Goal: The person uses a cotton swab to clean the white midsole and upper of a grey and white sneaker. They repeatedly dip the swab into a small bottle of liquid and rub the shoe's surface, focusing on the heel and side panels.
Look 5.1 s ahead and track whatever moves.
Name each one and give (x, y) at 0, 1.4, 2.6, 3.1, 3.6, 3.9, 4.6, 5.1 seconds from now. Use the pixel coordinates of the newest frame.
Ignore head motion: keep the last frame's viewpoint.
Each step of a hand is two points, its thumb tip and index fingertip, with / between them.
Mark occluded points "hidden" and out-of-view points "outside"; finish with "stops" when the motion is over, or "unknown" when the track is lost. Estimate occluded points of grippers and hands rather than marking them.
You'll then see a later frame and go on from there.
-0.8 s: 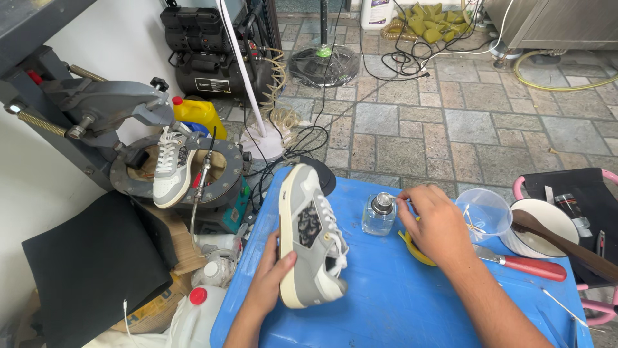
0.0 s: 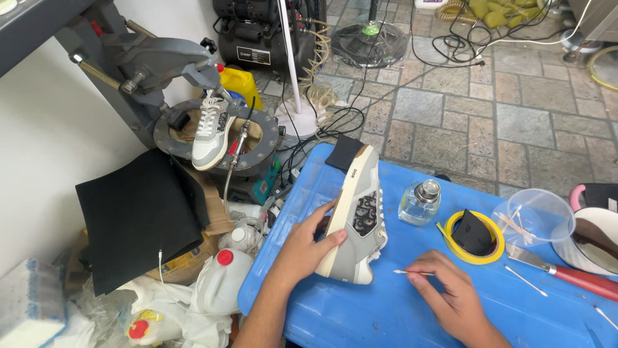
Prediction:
cotton swab: (413, 273) (383, 267) (382, 265) (383, 269) (387, 274) (388, 280) stops
left hand: (343, 234)/(334, 201) (347, 213)/(343, 166) (346, 209)/(344, 166) stops
right hand: (413, 279)/(412, 273) (379, 274)/(378, 267) (381, 274)/(378, 264) (383, 275)/(379, 266) (385, 278)/(383, 272) (385, 284)/(383, 277) (382, 283)/(382, 280) (380, 282)/(381, 279)

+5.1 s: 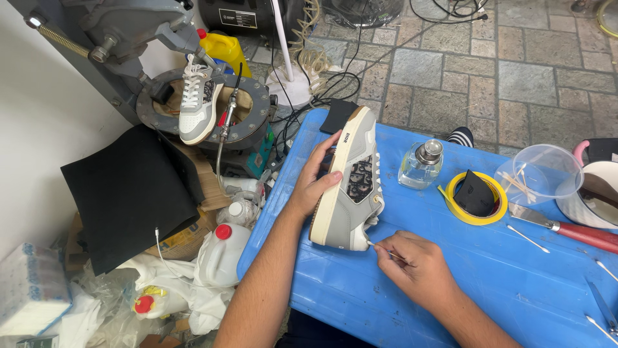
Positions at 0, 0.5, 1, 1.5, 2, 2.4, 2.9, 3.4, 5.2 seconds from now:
cotton swab: (383, 249) (382, 246) (381, 244) (377, 236) (378, 240) (381, 254) (372, 250) (375, 250) hidden
left hand: (340, 176)/(337, 132) (339, 176)/(337, 132) (339, 176)/(337, 132) (339, 176)/(337, 133) (338, 176)/(336, 133) (338, 177)/(337, 134) (338, 177)/(336, 132) (338, 177)/(336, 133) outside/(373, 337)
right hand: (377, 251)/(379, 249) (375, 246)/(374, 243) (374, 246)/(373, 241) (374, 241)/(373, 235) (375, 245)/(376, 242) (375, 254)/(380, 256) (373, 254)/(379, 263) (374, 253)/(378, 259) (557, 247)/(562, 233)

